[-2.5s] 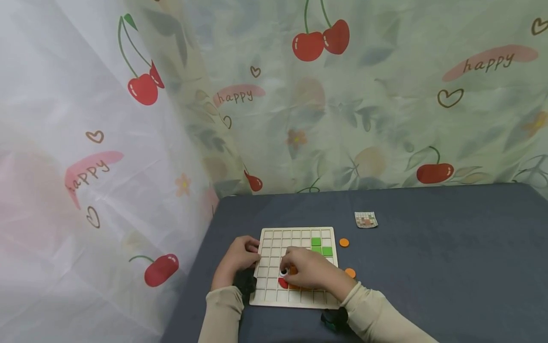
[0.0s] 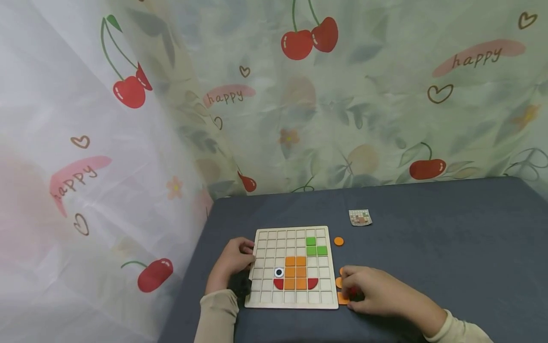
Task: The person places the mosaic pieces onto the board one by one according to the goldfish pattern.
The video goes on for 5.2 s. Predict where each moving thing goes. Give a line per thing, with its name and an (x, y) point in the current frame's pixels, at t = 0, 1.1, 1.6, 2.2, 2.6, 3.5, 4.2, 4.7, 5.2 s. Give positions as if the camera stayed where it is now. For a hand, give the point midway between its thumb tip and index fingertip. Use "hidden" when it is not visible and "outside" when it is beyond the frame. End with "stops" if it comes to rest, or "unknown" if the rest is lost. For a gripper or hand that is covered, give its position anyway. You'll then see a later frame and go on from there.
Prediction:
orange square tile: (343, 298) (344, 301) (344, 302) (313, 276) (288, 262) (279, 262) stops
right hand: (343, 299) (340, 298) (339, 299) (310, 273) (285, 260) (279, 257) (315, 237) (342, 273) (349, 287)

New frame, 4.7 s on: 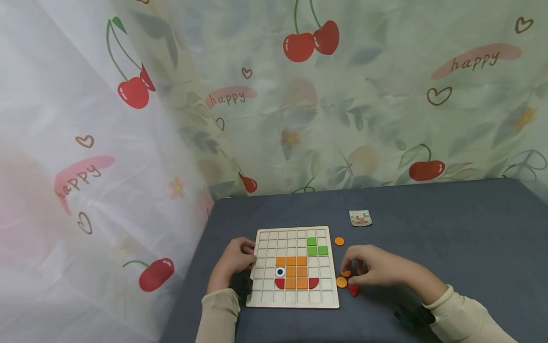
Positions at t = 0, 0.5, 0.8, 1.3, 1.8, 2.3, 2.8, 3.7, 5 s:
red quarter-circle tile: (354, 290) (354, 290) (353, 291) (353, 290) (347, 285) (342, 281) (337, 280) (290, 253) (280, 253)
right hand: (342, 273) (350, 286) (348, 290) (346, 289) (340, 284) (337, 279) (333, 279) (287, 254) (280, 250)

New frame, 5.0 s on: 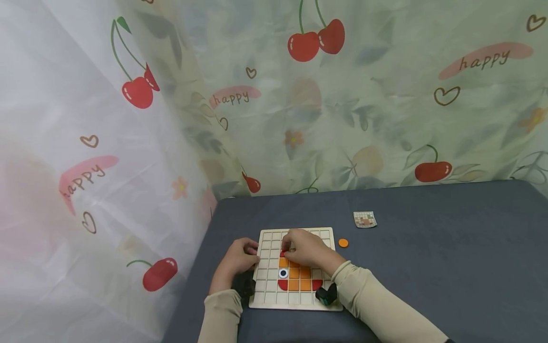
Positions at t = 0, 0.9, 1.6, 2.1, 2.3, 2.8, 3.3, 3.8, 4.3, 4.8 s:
orange round tile: (343, 243) (343, 243) (343, 243) (343, 243) (343, 243) (343, 243) (342, 243) (344, 247) (340, 244) (295, 265)
right hand: (283, 251) (285, 255) (285, 258) (296, 252) (308, 247) (338, 242) (338, 241) (338, 244) (333, 242) (291, 264)

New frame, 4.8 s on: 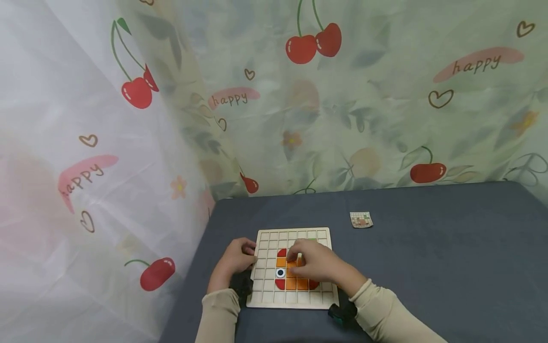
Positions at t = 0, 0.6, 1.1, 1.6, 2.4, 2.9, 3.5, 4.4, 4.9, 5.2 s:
orange round tile: (292, 265) (269, 279) (268, 284) stops
orange round tile: (346, 273) (346, 273) (346, 273) (346, 273) (346, 273) (346, 273) (346, 273) (347, 273) (338, 266) (322, 266)
right hand: (288, 263) (268, 278) (268, 280) (276, 270) (335, 262) (340, 268) (341, 272) (341, 272) (332, 263) (318, 263)

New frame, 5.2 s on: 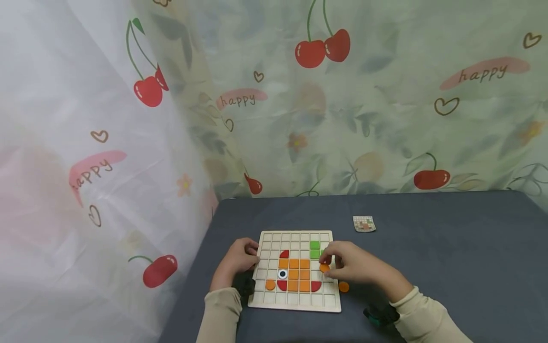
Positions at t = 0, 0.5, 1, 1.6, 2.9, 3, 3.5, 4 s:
orange round tile: (325, 268) (290, 269) (270, 272) (268, 273) (261, 271) stops
right hand: (320, 265) (287, 268) (267, 270) (268, 271) (261, 270) (261, 270) (281, 261) (316, 271)

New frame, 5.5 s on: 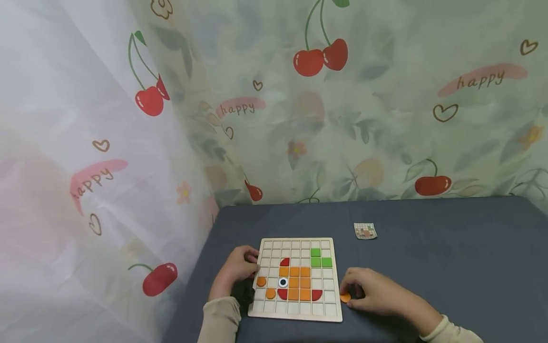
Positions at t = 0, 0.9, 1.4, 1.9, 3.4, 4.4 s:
orange round tile: (345, 297) (345, 295) (321, 276) (283, 264) (265, 261) (264, 262)
right hand: (338, 294) (338, 291) (317, 274) (281, 262) (269, 256) (373, 231)

